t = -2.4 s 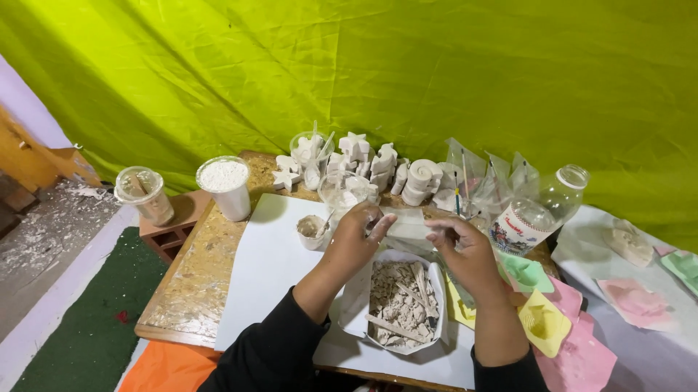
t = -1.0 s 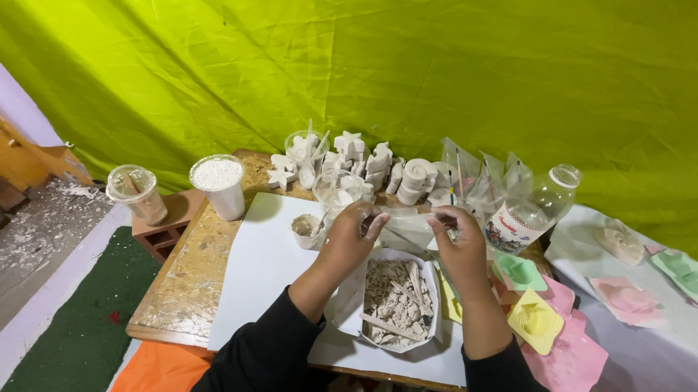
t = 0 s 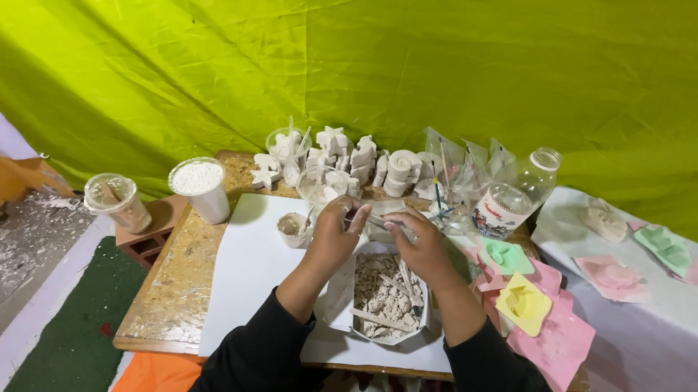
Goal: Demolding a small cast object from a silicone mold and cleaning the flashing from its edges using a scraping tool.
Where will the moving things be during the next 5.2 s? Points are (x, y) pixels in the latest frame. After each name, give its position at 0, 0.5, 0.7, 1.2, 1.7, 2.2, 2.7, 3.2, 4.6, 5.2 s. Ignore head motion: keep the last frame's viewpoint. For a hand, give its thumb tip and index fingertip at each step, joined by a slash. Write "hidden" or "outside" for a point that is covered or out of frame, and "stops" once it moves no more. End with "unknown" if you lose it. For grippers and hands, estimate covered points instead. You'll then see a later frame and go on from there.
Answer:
left hand: (366, 205)/(364, 214) (378, 218)/(371, 218) (375, 218)/(366, 221) (378, 215)/(366, 220) (376, 219)/(372, 216) (368, 212)/(362, 216) (380, 213)/(373, 209) (374, 212)/(371, 212) (387, 230)/(389, 203) (390, 231)/(395, 211)
right hand: (390, 222)/(380, 218) (400, 219)/(394, 208) (394, 220)/(393, 212) (391, 235)/(378, 218) (395, 230)/(382, 224) (395, 236)/(390, 227) (397, 234)/(389, 228) (395, 236)/(385, 238) (549, 192)/(544, 184) (528, 202)/(531, 194)

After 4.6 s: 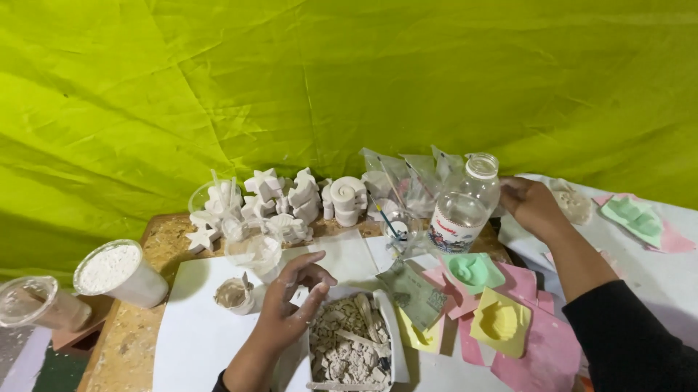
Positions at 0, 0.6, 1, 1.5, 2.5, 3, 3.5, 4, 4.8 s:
pink silicone fish mold: (589, 269) (589, 269) (589, 269) (589, 269) (589, 268) (619, 288) (431, 313) (381, 310) (391, 291)
white square card: hidden hidden hidden hidden hidden hidden (424, 349) (397, 329) (416, 293)
left hand: (325, 287)/(322, 255) (327, 288)/(330, 262) (329, 288)/(331, 261) (331, 291)/(337, 277) (332, 294)/(335, 285) (331, 290)/(336, 284) (352, 329)/(383, 326) (354, 300)/(362, 304) (353, 294)/(364, 281)
right hand: (501, 192)/(495, 182) (484, 205)/(486, 194) (519, 193)/(516, 189) (460, 330)/(454, 320) (582, 300)/(586, 280) (638, 313)/(627, 308) (463, 350)/(452, 341) (403, 363)/(417, 338) (411, 311)/(409, 300)

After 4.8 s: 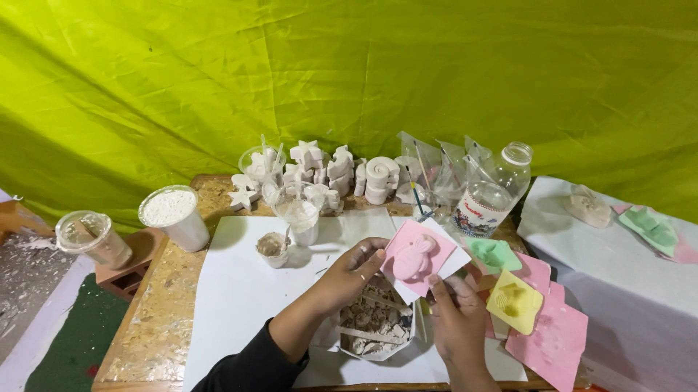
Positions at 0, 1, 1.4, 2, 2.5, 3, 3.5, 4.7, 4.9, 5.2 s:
pink silicone fish mold: (417, 257) (365, 245) (356, 236) (353, 233) (357, 233) (361, 230) (362, 234) stops
white square card: (441, 259) (522, 269) (590, 322) (575, 327) (541, 331) (547, 334) stops
small plaster fish cast: hidden (366, 246) (355, 238) (354, 235) (359, 235) (363, 232) (365, 235) (371, 232) (371, 230) (366, 228)
left hand: (383, 253)/(392, 247) (346, 224)/(379, 231) (338, 222)/(359, 222) (329, 220)/(349, 217) (337, 223)/(348, 221) (340, 221)/(347, 220) (346, 227)/(349, 227) (349, 225)/(354, 225) (346, 224)/(351, 226) (343, 226)/(353, 225)
right hand: (431, 277)/(429, 270) (541, 281)/(546, 274) (618, 322)/(642, 300) (604, 332)/(600, 311) (570, 318)/(580, 311) (410, 242)/(411, 224) (387, 238)/(385, 241) (397, 237)/(399, 235) stops

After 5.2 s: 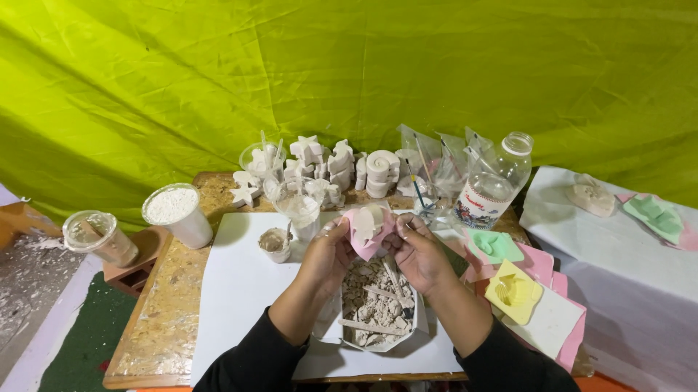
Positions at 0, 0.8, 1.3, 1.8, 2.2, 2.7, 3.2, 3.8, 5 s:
pink silicone fish mold: (368, 231) (380, 224) (400, 220) (404, 226) (391, 220) (393, 220) (411, 220) (411, 223) (397, 241)
small plaster fish cast: (368, 221) (360, 237) (368, 238) (373, 243) (364, 236) (365, 235) (370, 235) (355, 229) (345, 224)
left hand: (345, 220)/(355, 219) (351, 216)/(374, 227) (359, 220)/(378, 221) (373, 226)/(384, 225) (376, 235)/(374, 220) (373, 235)/(373, 221) (373, 239)/(374, 223) (329, 212)/(351, 216) (305, 207)/(340, 210)
right hand: (399, 227)/(402, 226) (392, 233)/(392, 232) (422, 224)/(415, 230) (421, 227)/(420, 224) (388, 236)/(409, 214) (391, 234)/(403, 229) (411, 223)/(424, 221) (403, 230)/(421, 215) (401, 229)/(402, 223)

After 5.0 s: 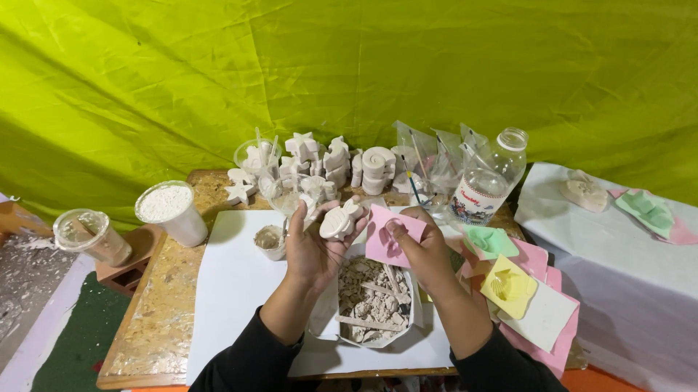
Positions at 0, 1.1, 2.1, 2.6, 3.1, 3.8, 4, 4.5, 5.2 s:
pink silicone fish mold: (393, 236) (572, 279) (542, 281) (511, 280) stops
small plaster fish cast: (340, 220) (356, 228) (355, 227) (347, 218) (348, 206) (354, 220) (354, 223) (364, 231) (382, 251)
plaster-coated scraping stick: (381, 289) (381, 289) (381, 289) (381, 289) (381, 289) (375, 287) (374, 284) (388, 253) (396, 252)
left hand: (300, 203)/(336, 206) (331, 207)/(354, 215) (347, 218)/(361, 213) (352, 222)/(339, 206) (345, 213)/(353, 204) (341, 210)/(366, 215) (341, 212)/(364, 218) (355, 219)/(377, 223) (378, 243)/(387, 256)
right hand: (396, 225)/(397, 219) (555, 289)/(588, 265) (554, 282)/(573, 274) (531, 284)/(600, 268) (510, 292)/(545, 272) (376, 298)/(372, 279) (380, 289)/(367, 281) (391, 268)/(391, 246) (401, 258)/(401, 251)

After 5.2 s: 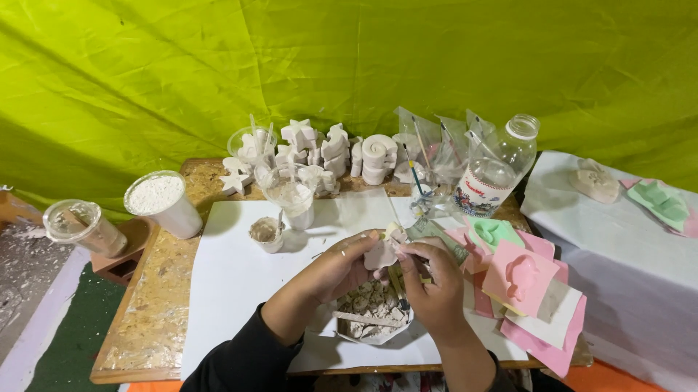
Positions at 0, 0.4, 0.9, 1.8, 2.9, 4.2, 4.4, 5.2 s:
small plaster fish cast: (384, 247) (383, 248) (385, 249) (383, 247) (376, 240) (376, 238) (376, 238) (373, 224)
plaster-coated scraping stick: (398, 249) (395, 251) (405, 247) (394, 253) (398, 250) (388, 263) stops
left hand: (379, 239)/(389, 253) (380, 238)/(388, 249) (380, 238)/(390, 249) (382, 238)/(394, 244) (370, 226)/(377, 244) (364, 221)/(391, 231) (365, 221)/(389, 231) (352, 215)/(390, 212)
right hand: (403, 256)/(404, 248) (401, 257)/(397, 252) (412, 252)/(410, 246) (400, 258)/(395, 252) (404, 254)/(402, 251) (385, 267)/(382, 263) (391, 265)/(387, 260) (380, 270)/(385, 260)

